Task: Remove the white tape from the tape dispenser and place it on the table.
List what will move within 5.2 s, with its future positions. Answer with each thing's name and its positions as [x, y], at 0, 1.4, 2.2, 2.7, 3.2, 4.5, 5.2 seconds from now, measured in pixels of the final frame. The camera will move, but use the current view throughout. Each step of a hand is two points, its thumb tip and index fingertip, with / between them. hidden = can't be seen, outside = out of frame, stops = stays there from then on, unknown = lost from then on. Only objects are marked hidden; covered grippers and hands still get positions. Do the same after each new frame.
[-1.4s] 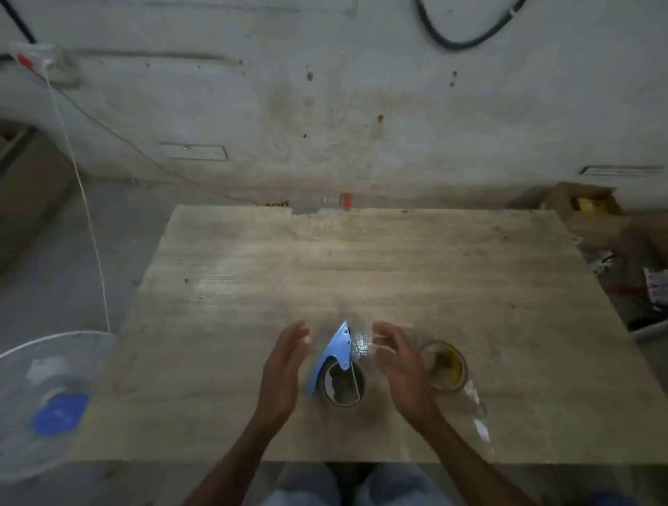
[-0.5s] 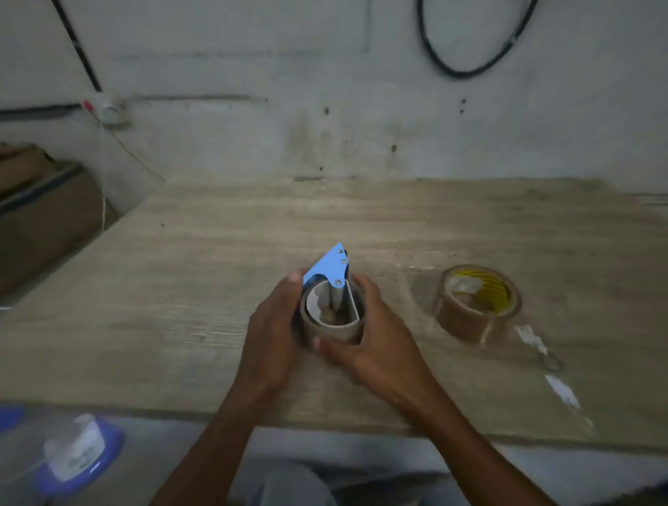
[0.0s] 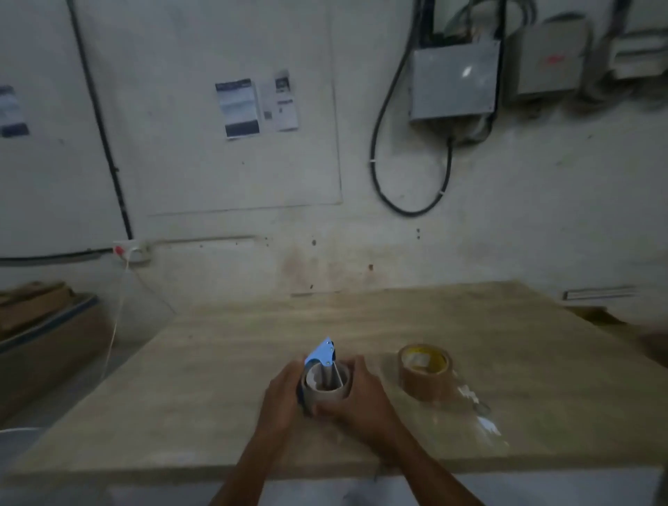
blue tape dispenser: [322, 362] [331, 377] [331, 378] [330, 377] [330, 377] [318, 360] [320, 359]
white tape roll: [327, 383] [328, 351] [330, 352] [329, 351] [328, 351] [359, 335] [384, 306]
left hand: [306, 369]/[318, 373] [318, 338]/[345, 345] [315, 339]/[339, 346] [318, 337]/[339, 345] [316, 342]/[334, 342] [302, 336]/[328, 344] [304, 333]/[332, 342]
right hand: [310, 407]/[334, 372] [329, 356]/[341, 324] [331, 362]/[341, 329] [330, 364]/[340, 329] [331, 362]/[340, 328] [372, 332]/[360, 330] [404, 309]/[388, 304]

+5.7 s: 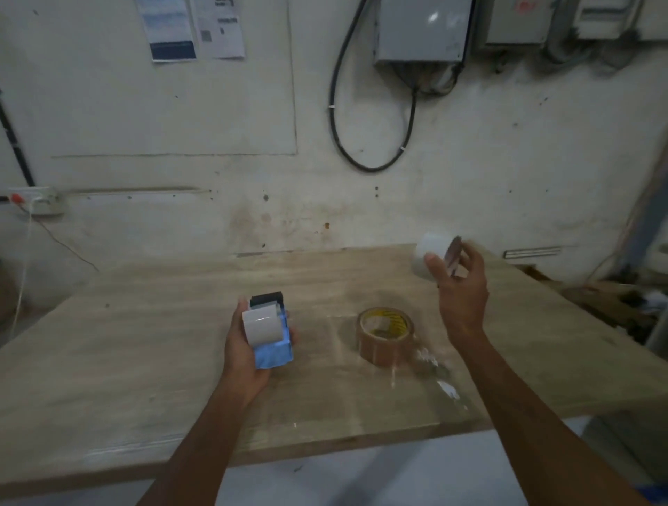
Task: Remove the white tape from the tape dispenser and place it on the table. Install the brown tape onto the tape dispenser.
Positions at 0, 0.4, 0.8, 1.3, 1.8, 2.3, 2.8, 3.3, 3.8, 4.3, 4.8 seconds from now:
blue tape dispenser: [267, 330] [269, 330] [269, 329] [269, 330] [270, 330] [272, 330] [274, 330] [278, 328] [277, 327] [275, 319] [278, 320]
white tape roll: [438, 256] [462, 285] [456, 303] [455, 301] [459, 308] stops
brown tape roll: [384, 335] [384, 335] [384, 335] [384, 335] [379, 337] [371, 315] [344, 304] [306, 321] [299, 330] [291, 334] [292, 337]
left hand: [256, 298]/[285, 308] [252, 299]/[283, 306] [248, 299]/[283, 306] [247, 300]/[283, 307] [249, 298]/[283, 308] [252, 299]/[286, 308] [256, 301]/[287, 308] [267, 297]/[286, 306] [258, 296]/[281, 300] [256, 295]/[291, 300] [262, 292]/[303, 308]
right hand: [430, 255]/[460, 245] [442, 290]/[458, 278] [440, 310]/[468, 295] [438, 293]/[452, 275] [357, 335]/[393, 294] [380, 318]/[395, 290] [355, 307]/[359, 289] [321, 314]/[319, 306] [319, 317]/[302, 325] [310, 326]/[299, 320] [312, 333]/[305, 313]

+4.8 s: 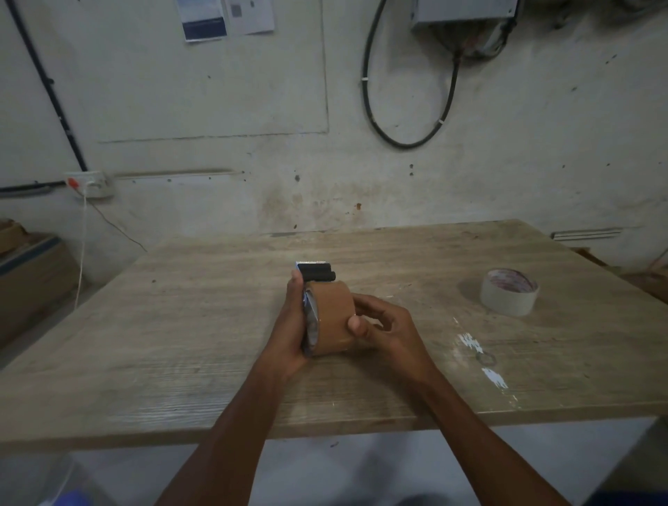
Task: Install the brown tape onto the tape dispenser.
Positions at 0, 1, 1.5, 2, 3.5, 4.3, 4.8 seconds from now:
brown tape roll: [331, 317] [330, 318] [331, 318] [328, 325] [335, 332] [345, 336] [344, 330]
left hand: [298, 271]/[338, 288] [300, 272]/[338, 286] [304, 272]/[341, 286] [304, 272]/[345, 288] [318, 277]/[350, 295] [341, 287]/[340, 283] [338, 287]/[330, 278]
right hand: [349, 314]/[342, 293] [323, 277]/[319, 278] [327, 276]/[331, 280] [345, 250]/[336, 263] [345, 257]/[346, 262] [355, 250]/[357, 254] [361, 263]/[361, 271]

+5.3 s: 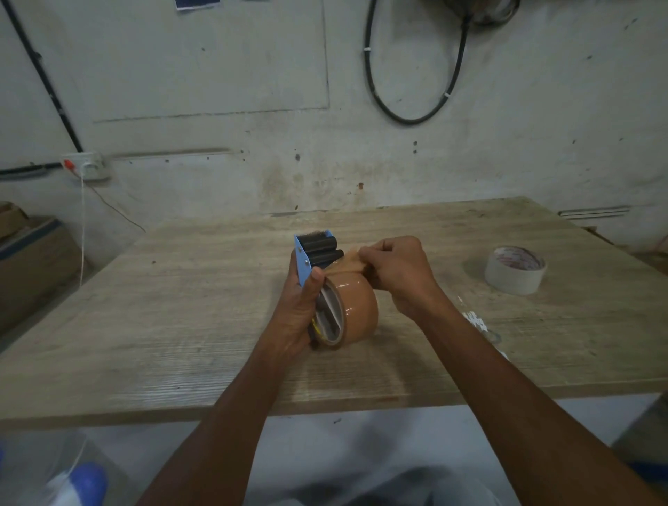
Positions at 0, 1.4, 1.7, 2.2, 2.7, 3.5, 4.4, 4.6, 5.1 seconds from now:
blue tape dispenser: [319, 275] [317, 273] [315, 273] [326, 279] [329, 281] [332, 281] [329, 285] [326, 280] [320, 274]
brown tape roll: [347, 309] [344, 307] [343, 305] [350, 313] [355, 316] [357, 318] [353, 321] [355, 308] [346, 300]
left hand: [337, 268]/[328, 250] [325, 260]/[327, 256] [323, 259]/[329, 257] [333, 262]/[331, 246] [328, 264]/[339, 250] [333, 263]/[347, 259] [330, 266]/[345, 263] [325, 262]/[336, 252] [316, 256]/[326, 248]
right hand: [361, 249]/[361, 257] [351, 232]/[352, 238] [351, 235]/[349, 240] [344, 242]/[347, 250] [365, 248]/[353, 246] [369, 245]/[354, 244] [357, 252]/[348, 253] [350, 241]/[341, 240] [343, 240]/[349, 260]

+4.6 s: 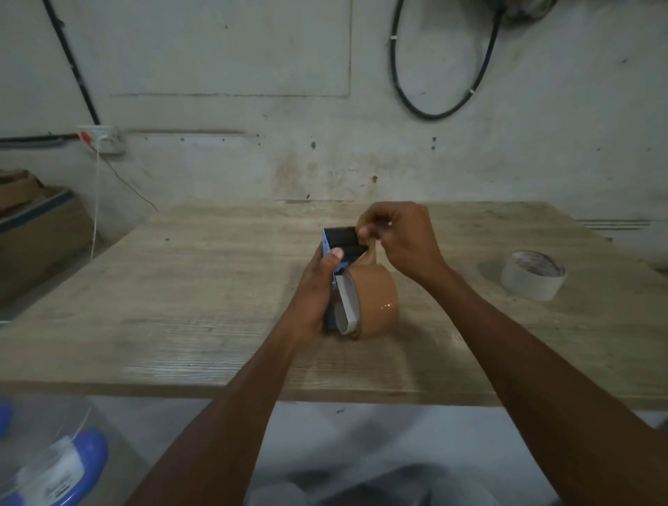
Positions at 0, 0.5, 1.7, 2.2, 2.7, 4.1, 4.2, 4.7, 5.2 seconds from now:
blue tape dispenser: [341, 269] [335, 263] [339, 265] [340, 266] [338, 266] [332, 267] [334, 264] [342, 257] [341, 253]
left hand: [342, 251]/[353, 242] [332, 245]/[343, 237] [336, 247]/[344, 233] [336, 245]/[348, 233] [333, 246]/[343, 232] [346, 258]/[347, 240] [347, 251]/[341, 235] [375, 254]/[354, 229] [363, 254]/[348, 227]
right hand: [368, 232]/[360, 230] [362, 231]/[366, 251] [366, 234]/[363, 239] [356, 238]/[364, 231] [358, 230]/[357, 226] [351, 237]/[354, 239] [354, 231]/[359, 235] [373, 229]/[366, 228] [363, 232]/[365, 228]

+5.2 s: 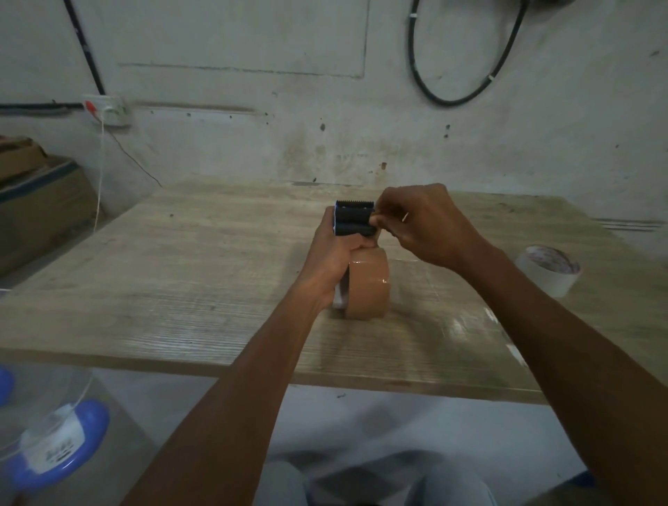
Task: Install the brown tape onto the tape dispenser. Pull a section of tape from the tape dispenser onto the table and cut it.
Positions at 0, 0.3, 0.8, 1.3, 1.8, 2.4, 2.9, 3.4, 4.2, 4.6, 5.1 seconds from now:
blue tape dispenser: [351, 238] [348, 238] [344, 236] [341, 235] [338, 237] [340, 253] [342, 255] [357, 249] [389, 261] [397, 275] [409, 336]
brown tape roll: [366, 283] [362, 283] [358, 279] [354, 280] [356, 278] [372, 278] [374, 262] [384, 250] [385, 285] [386, 306] [401, 394]
left hand: [374, 240]/[360, 211] [369, 240]/[360, 213] [361, 236]/[356, 212] [355, 226]/[358, 215] [366, 234]/[356, 217] [355, 209]/[364, 218] [349, 202]/[351, 201] [348, 193]/[349, 218] [373, 212]/[373, 222] [364, 228]/[374, 231] [372, 255]/[373, 260]
right hand: [375, 216]/[378, 213] [370, 217]/[373, 212] [366, 211]/[366, 211] [350, 207]/[350, 211] [351, 196]/[351, 196] [377, 186]/[375, 194] [364, 258]/[388, 224] [356, 280]/[386, 253] [386, 277]/[391, 266] [396, 258]/[388, 290] [412, 319]/[386, 338]

